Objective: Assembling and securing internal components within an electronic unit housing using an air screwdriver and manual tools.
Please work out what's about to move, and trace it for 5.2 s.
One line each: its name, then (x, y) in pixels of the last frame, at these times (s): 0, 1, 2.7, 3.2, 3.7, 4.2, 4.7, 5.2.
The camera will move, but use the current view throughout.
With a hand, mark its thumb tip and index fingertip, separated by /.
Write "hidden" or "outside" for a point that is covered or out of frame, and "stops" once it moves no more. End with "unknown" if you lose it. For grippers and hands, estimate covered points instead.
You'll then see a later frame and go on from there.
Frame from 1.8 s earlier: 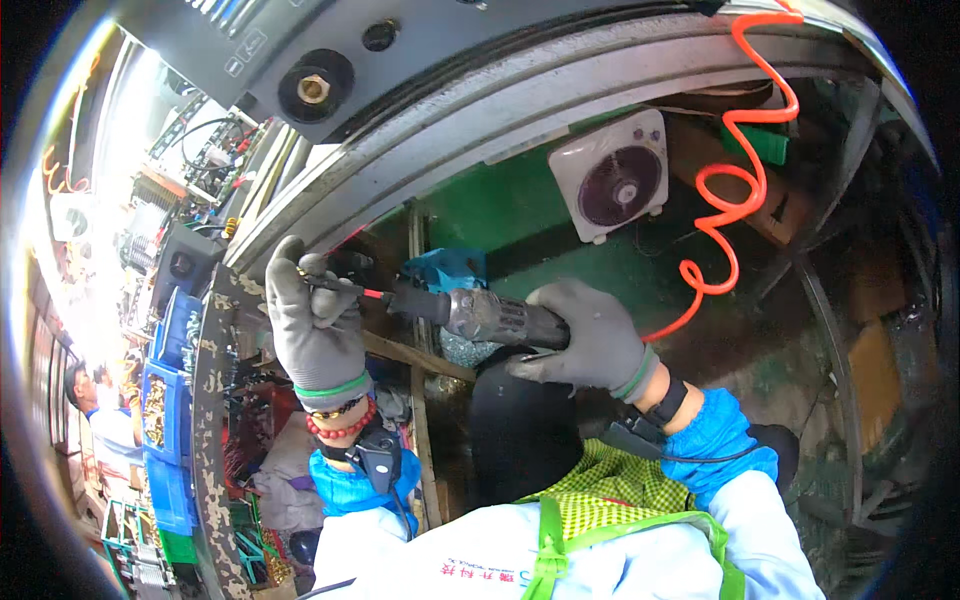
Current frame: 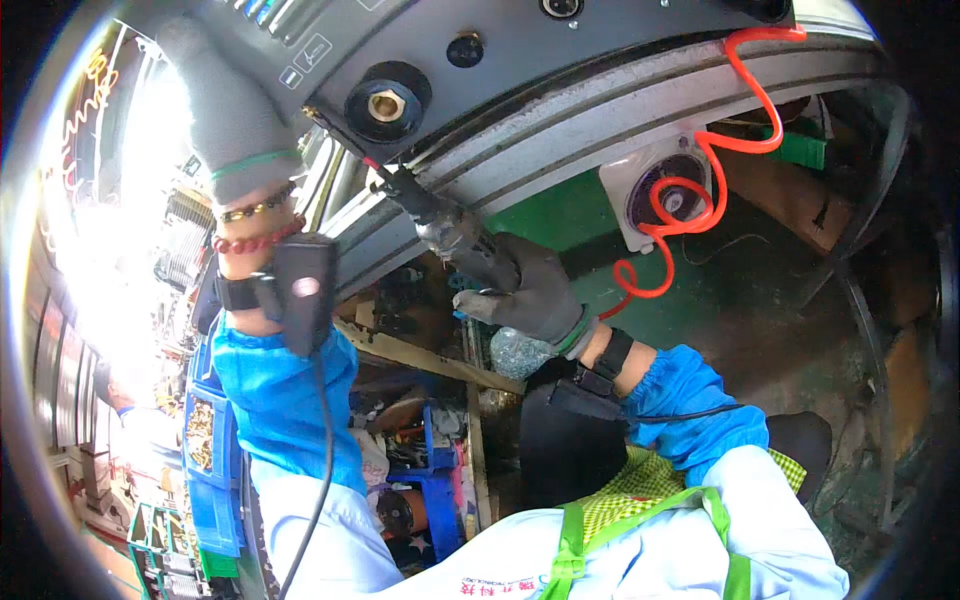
grey air screwdriver: (454, 237) (484, 254) hidden hidden hidden hidden hidden hidden
left hand: (206, 52)/(231, 38) (211, 22)/(250, 5) (141, 407)/(156, 412) (291, 511)/(288, 509) (287, 510)/(291, 513) (174, 378)/(198, 373) (99, 129)/(128, 130) unknown
right hand: (461, 302)/(480, 251) (502, 325)/(515, 275) unknown

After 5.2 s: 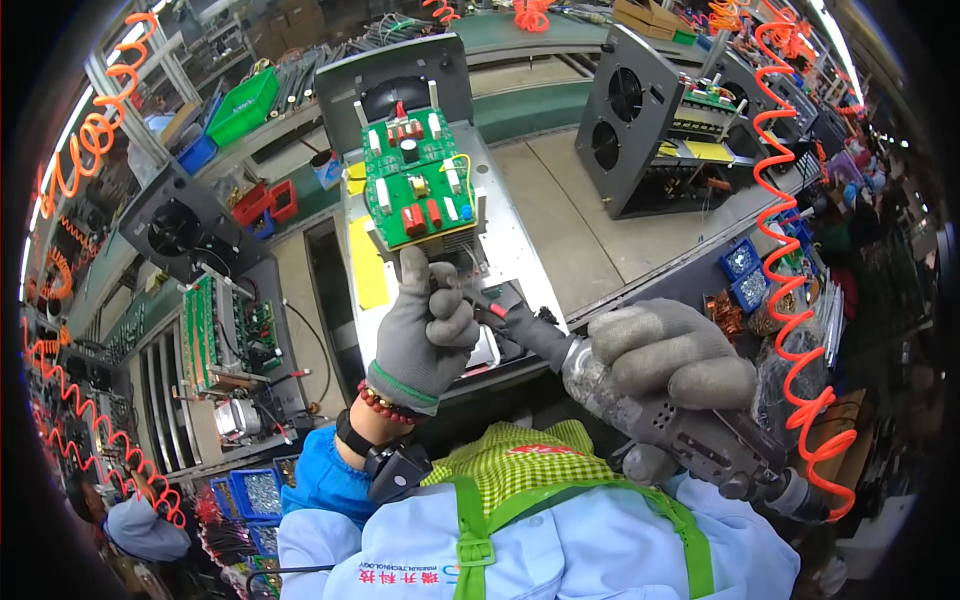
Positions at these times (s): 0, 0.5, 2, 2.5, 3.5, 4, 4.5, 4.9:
grey air screwdriver: (653, 412) (675, 346) (642, 319) (638, 311) (615, 295) (453, 355) (326, 392) (366, 373)
small screw: (454, 283) (486, 272) (545, 310) (542, 309) hidden hidden hidden hidden
small screw: hidden hidden hidden hidden hidden hidden (319, 369) (299, 374)
left hand: (403, 256)/(442, 273) (459, 240)/(491, 262) (506, 379)/(504, 389) (507, 374)/(507, 386) (328, 312)/(346, 312) (313, 357)/(330, 347) (304, 363)/(312, 363) (342, 379)/(359, 359)
right hand: (614, 482)/(666, 391) (653, 396)/(676, 319) (604, 329)/(617, 291) (603, 329)/(615, 288) (582, 305)/(596, 268) (497, 410)/(440, 318) (333, 439)/(332, 344) (363, 397)/(373, 323)

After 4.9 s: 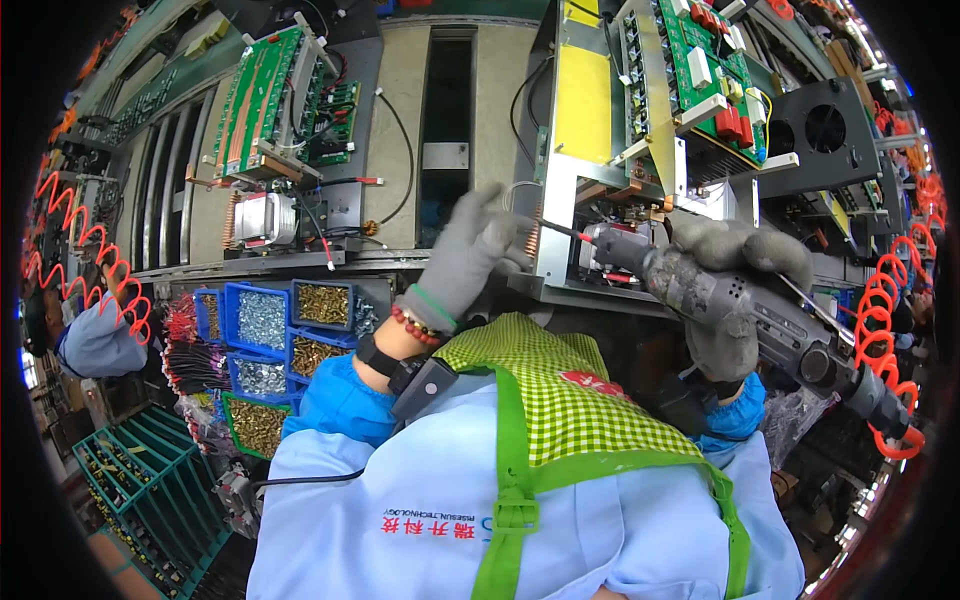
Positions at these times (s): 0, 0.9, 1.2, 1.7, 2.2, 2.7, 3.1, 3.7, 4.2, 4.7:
grey air screwdriver: (727, 303) (710, 329) (693, 298) (680, 283) (899, 391) (713, 289) (683, 283) hidden hidden hidden
open electronic unit with green circuit board and yellow strip: (660, 127) (660, 127) (660, 127) (660, 127) (659, 123) (631, 120) (604, 113) (642, 102) (609, 65) (644, 57)
small screw: (537, 220) (550, 256) (542, 256) hidden hidden hidden hidden hidden hidden hidden
left hand: (517, 233)/(520, 209) (549, 330)/(535, 281) (548, 327)/(534, 280) (543, 328)/(533, 284) (533, 325)/(533, 276) (483, 280)/(475, 253) (494, 204)/(494, 219) (484, 236)/(502, 251) (650, 219)/(634, 205) outside
right hand: (733, 342)/(757, 247) (655, 364)/(663, 285) (633, 340)/(640, 257) (585, 282)/(595, 242) (872, 384)/(891, 335) (696, 288)/(703, 285) (669, 280)/(678, 271) (690, 314)/(710, 277) (768, 213)/(763, 202) (688, 256)/(694, 258)

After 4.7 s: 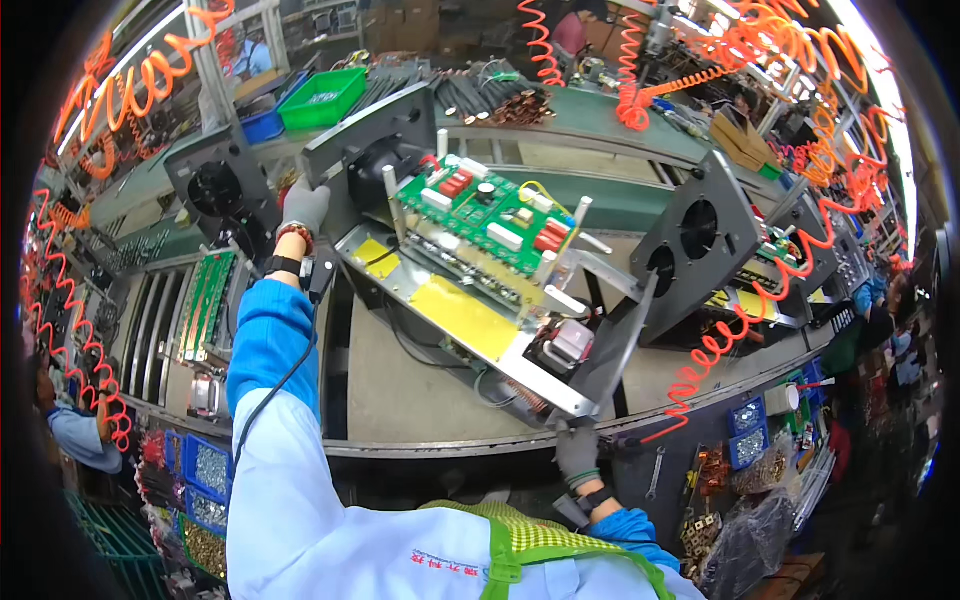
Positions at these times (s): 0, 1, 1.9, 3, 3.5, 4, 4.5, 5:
open electronic unit with green circuit board and yellow strip: (473, 255) (506, 246) stops
red stool with brown pad: hidden outside outside (473, 592) (473, 592) (473, 592) hidden hidden
left hand: (323, 191)/(320, 180) (423, 586)/(424, 590) outside outside outside outside outside (240, 520)/(222, 538)
right hand: (558, 427)/(570, 426) (499, 485)/(494, 476) (431, 428)/(423, 372) (415, 447)/(405, 409) (315, 494)/(304, 473) (324, 519)/(312, 505) (292, 380)/(293, 345) (359, 207)/(386, 189)

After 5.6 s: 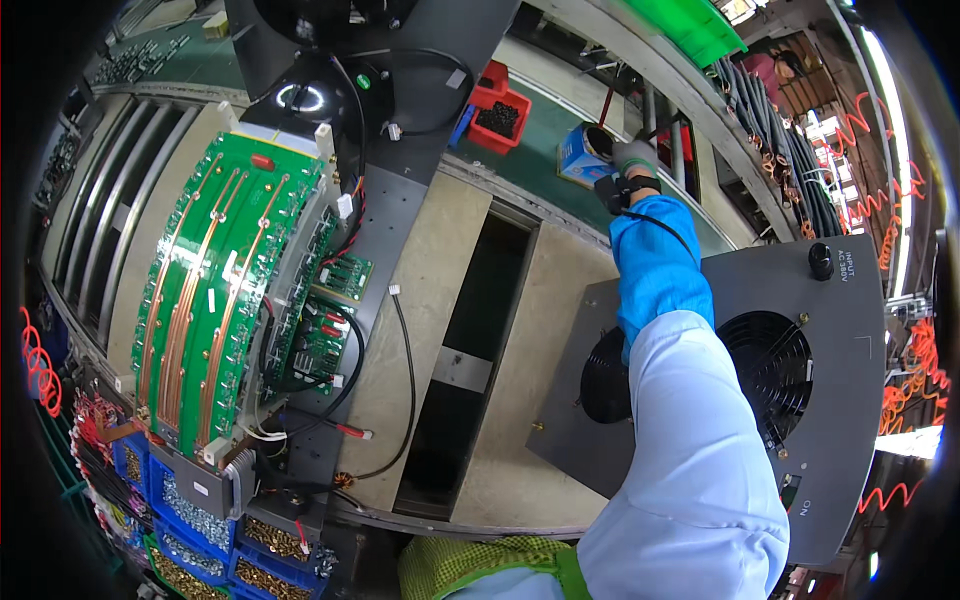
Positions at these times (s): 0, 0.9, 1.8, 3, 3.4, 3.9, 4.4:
red-handled brush: (638, 142) (629, 147) hidden outside outside outside outside
left hand: (288, 538)/(258, 541) (242, 512)/(225, 506) outside outside outside outside outside
right hand: (612, 139)/(626, 148) (616, 134)/(619, 149) (627, 136)/(623, 134) outside outside outside outside

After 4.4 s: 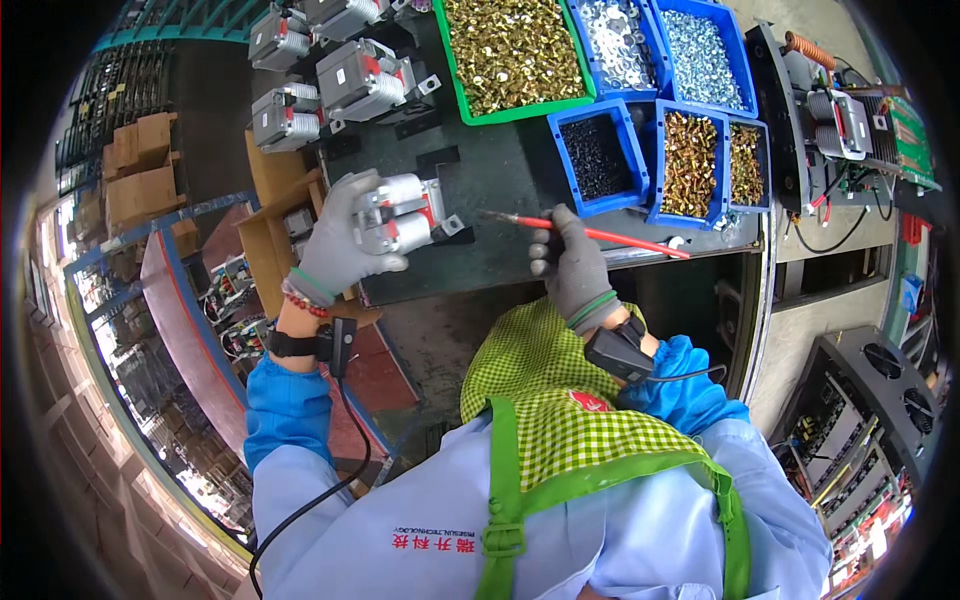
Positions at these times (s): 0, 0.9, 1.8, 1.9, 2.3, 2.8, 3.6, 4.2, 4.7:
grey transformer with red tape: (398, 214) (392, 216) (348, 199) (347, 180) (350, 180) hidden hidden (336, 194) (336, 194)
red-handled brush: (585, 232) (562, 193) (770, 252) (820, 317) (894, 350) (918, 330) hidden hidden hidden
left hand: (400, 264)/(375, 177) (393, 267)/(368, 183) (365, 212)/(317, 185) (363, 189)/(323, 170) (352, 159)/(305, 171) (371, 183)/(299, 156) (638, 268)/(596, 233) (799, 229)/(782, 138) (354, 249)/(375, 236)
right hand: (562, 209)/(550, 220) (542, 176)/(528, 191) (754, 208)/(727, 170) (807, 240)/(795, 205) (883, 340)/(897, 341) (920, 306)/(924, 324) (908, 302)/(907, 306) (929, 271)/(908, 195) (485, 359)/(440, 316)

